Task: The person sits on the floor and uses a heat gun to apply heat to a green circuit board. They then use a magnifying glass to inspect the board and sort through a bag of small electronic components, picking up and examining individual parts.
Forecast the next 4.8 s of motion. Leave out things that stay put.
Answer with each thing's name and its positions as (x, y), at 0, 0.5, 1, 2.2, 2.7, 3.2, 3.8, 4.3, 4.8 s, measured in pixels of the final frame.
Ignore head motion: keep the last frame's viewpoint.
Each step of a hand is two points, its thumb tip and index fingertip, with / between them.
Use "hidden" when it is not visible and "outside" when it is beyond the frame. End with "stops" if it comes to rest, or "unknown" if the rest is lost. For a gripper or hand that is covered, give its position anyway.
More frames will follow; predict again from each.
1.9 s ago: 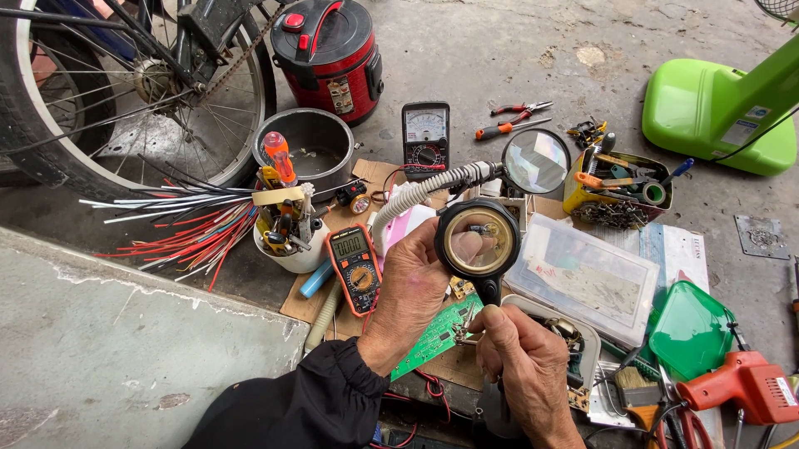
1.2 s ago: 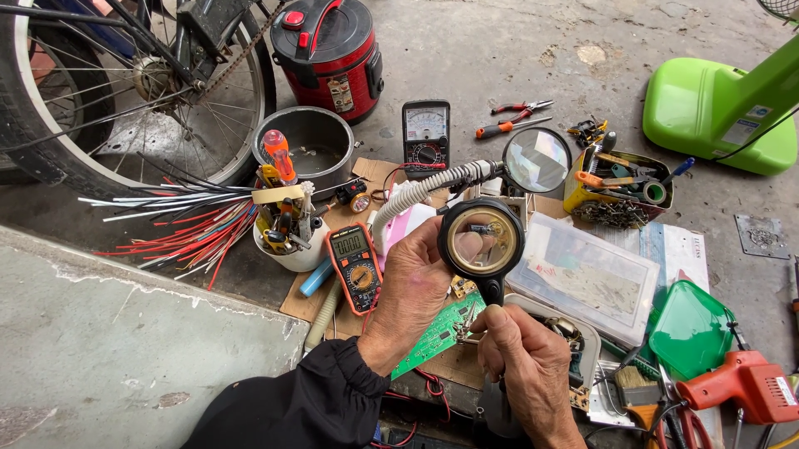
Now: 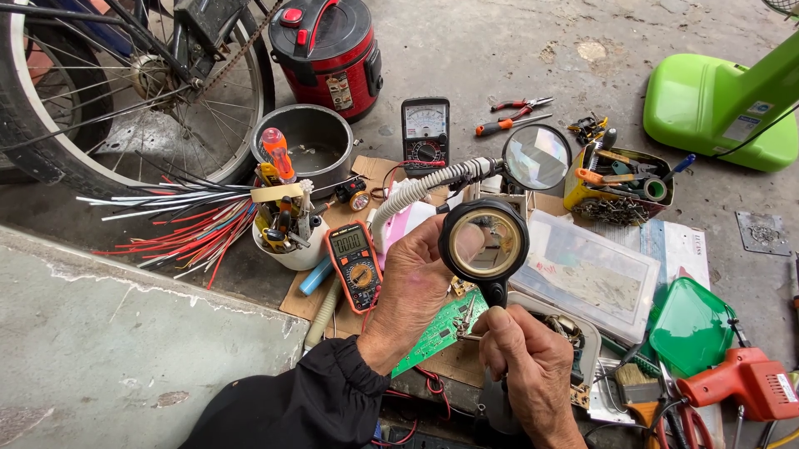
black magnifying glass on stand: (491, 273) (490, 273) (489, 274) (653, 237) (634, 252) stops
small white divided parts tray: hidden hidden hidden (523, 221) (523, 221) (523, 221) (523, 221) (523, 221) (506, 204)
tiny black electronic component: (487, 227) (488, 231) (493, 232) (470, 219) (468, 237) (491, 335) (465, 381) hidden hidden
left hand: (476, 248)/(477, 238) (477, 251)/(478, 234) (479, 253)/(479, 236) (461, 227)/(465, 227) (466, 243)/(459, 244) (482, 343)/(490, 334) (461, 401)/(460, 368) (488, 286)/(477, 264) (465, 215)/(461, 210)
right hand: (496, 315)/(476, 335) (496, 315)/(476, 335) (496, 315)/(475, 335) (644, 237)/(640, 242) (609, 268)/(623, 258) (558, 351)/(543, 348) (476, 387)/(457, 382) (517, 315)/(515, 322) (532, 319)/(539, 319)

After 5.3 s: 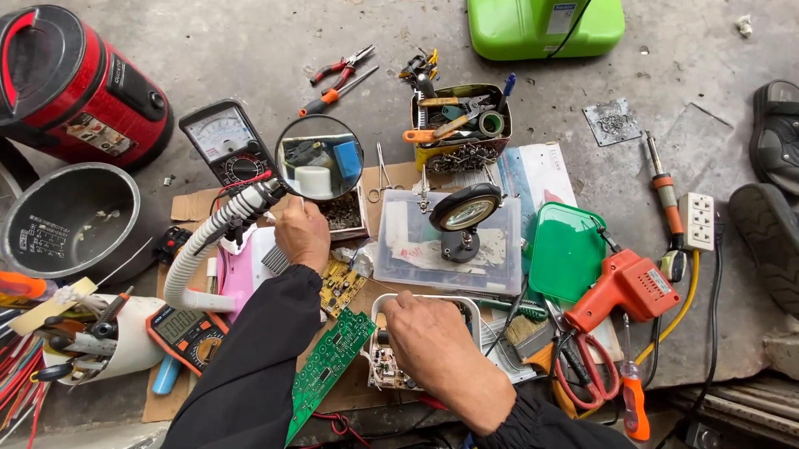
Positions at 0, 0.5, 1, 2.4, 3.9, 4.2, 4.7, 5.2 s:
small white divided parts tray: (328, 197) (389, 235) (397, 227) stops
stack of banknotes: hidden (335, 210) (335, 210) (409, 245) (428, 274) (430, 287) (520, 277) (524, 342)
white cardboard box of components: (340, 227) (340, 227) (340, 227) (340, 227) (328, 191) (315, 283) (368, 439) (376, 408)
clear plastic bag of small components: hidden hidden hidden hidden hidden (312, 285) (365, 441) (373, 410)
left hand: (305, 206)/(307, 213) (360, 248)/(354, 217) (369, 232)/(368, 214) (403, 257)/(402, 248) (297, 216)/(293, 197) (287, 321)/(293, 336) (327, 426)/(325, 432) (347, 380)/(349, 373)
right hand: (395, 326)/(397, 317) (411, 343)/(419, 344) (414, 351)/(425, 346) (419, 347)/(425, 341) (427, 293)/(435, 286) (430, 301)/(432, 302) (514, 284)/(522, 280) (517, 349)/(517, 345)

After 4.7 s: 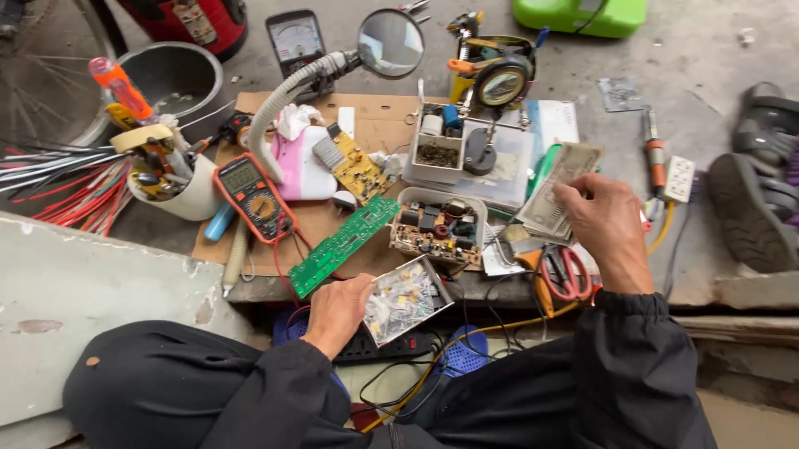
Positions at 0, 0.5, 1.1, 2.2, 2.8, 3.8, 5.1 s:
stack of banknotes: (558, 190) (541, 265) (527, 184) (516, 245) (489, 246) stops
white cardboard box of components: (404, 301) (410, 288) (410, 281) (409, 280) (405, 279) (395, 277) (393, 276)
clear plastic bag of small components: (402, 301) (408, 288) (407, 279) (407, 279) (407, 279) (422, 262) (397, 279)
left hand: (371, 287)/(367, 293) (389, 264)/(390, 260) (390, 257)/(384, 243) (385, 292)/(380, 270) (364, 290)/(356, 266) (398, 272)/(402, 259) (362, 287)/(366, 278)
right hand: (553, 192)/(559, 194) (535, 268)/(534, 269) (526, 188)/(531, 194) (513, 242)/(542, 207) (440, 263)/(435, 250) (436, 285)/(439, 290) (428, 295)/(419, 282)

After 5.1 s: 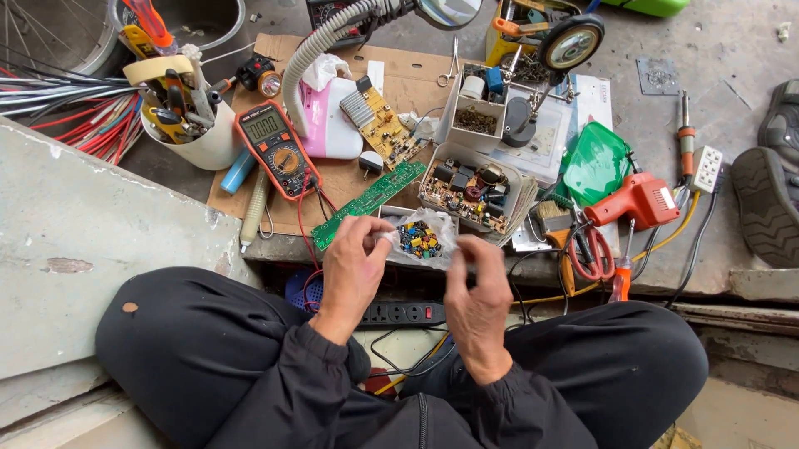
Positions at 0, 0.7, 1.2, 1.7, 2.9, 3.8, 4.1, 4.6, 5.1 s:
left hand: (387, 243)/(392, 234) (360, 239)/(363, 224) (367, 233)/(360, 219) (376, 235)/(371, 220) (363, 236)/(360, 224) (378, 244)/(376, 231) stops
right hand: (462, 251)/(454, 238) (396, 252)/(407, 231) (402, 242)/(405, 227) (446, 241)/(440, 231) (426, 243)/(423, 224) (440, 252)/(437, 234) (431, 248)/(432, 238) (451, 258)/(444, 254) (448, 253)/(447, 243)

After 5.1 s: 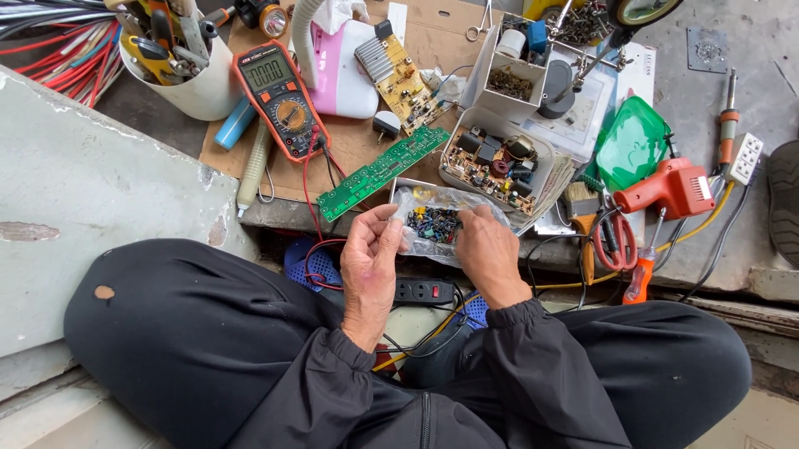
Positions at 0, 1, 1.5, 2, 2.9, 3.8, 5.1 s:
left hand: (398, 222)/(395, 207) (418, 230)/(428, 213) (445, 239)/(445, 232) (437, 236)/(439, 232) (434, 239)/(440, 235) (432, 240)/(435, 238) (434, 240)/(438, 241)
right hand: (463, 232)/(462, 221) (452, 235)/(450, 233) (453, 247)/(457, 235) (454, 242)/(448, 233) (458, 242)/(454, 235) (451, 243)/(447, 239) (455, 241)/(447, 241)

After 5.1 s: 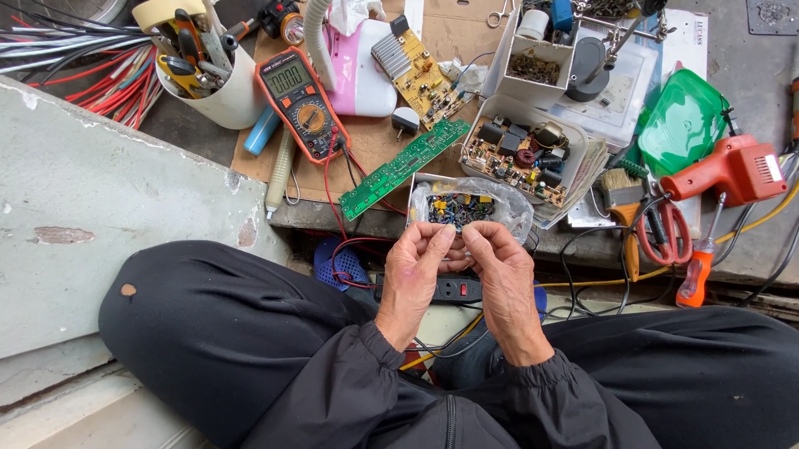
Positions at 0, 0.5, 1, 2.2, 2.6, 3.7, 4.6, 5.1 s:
tiny black electronic component: (458, 228) (458, 229) (459, 230) (465, 235) (464, 237) (466, 231) (485, 225) hidden
left hand: (448, 229)/(454, 231) (448, 231)/(454, 233) (449, 232)/(455, 234) (469, 246)/(464, 231) (469, 249)/(465, 235) (460, 240)/(460, 227) (477, 234)/(483, 221) (465, 216)/(484, 201)
right hand: (470, 229)/(464, 230) (471, 231)/(466, 230) (473, 229)/(469, 230) (476, 229)/(474, 229) (472, 226)/(478, 220) (477, 232)/(478, 220) (504, 221)/(500, 220) (521, 226)/(505, 210)

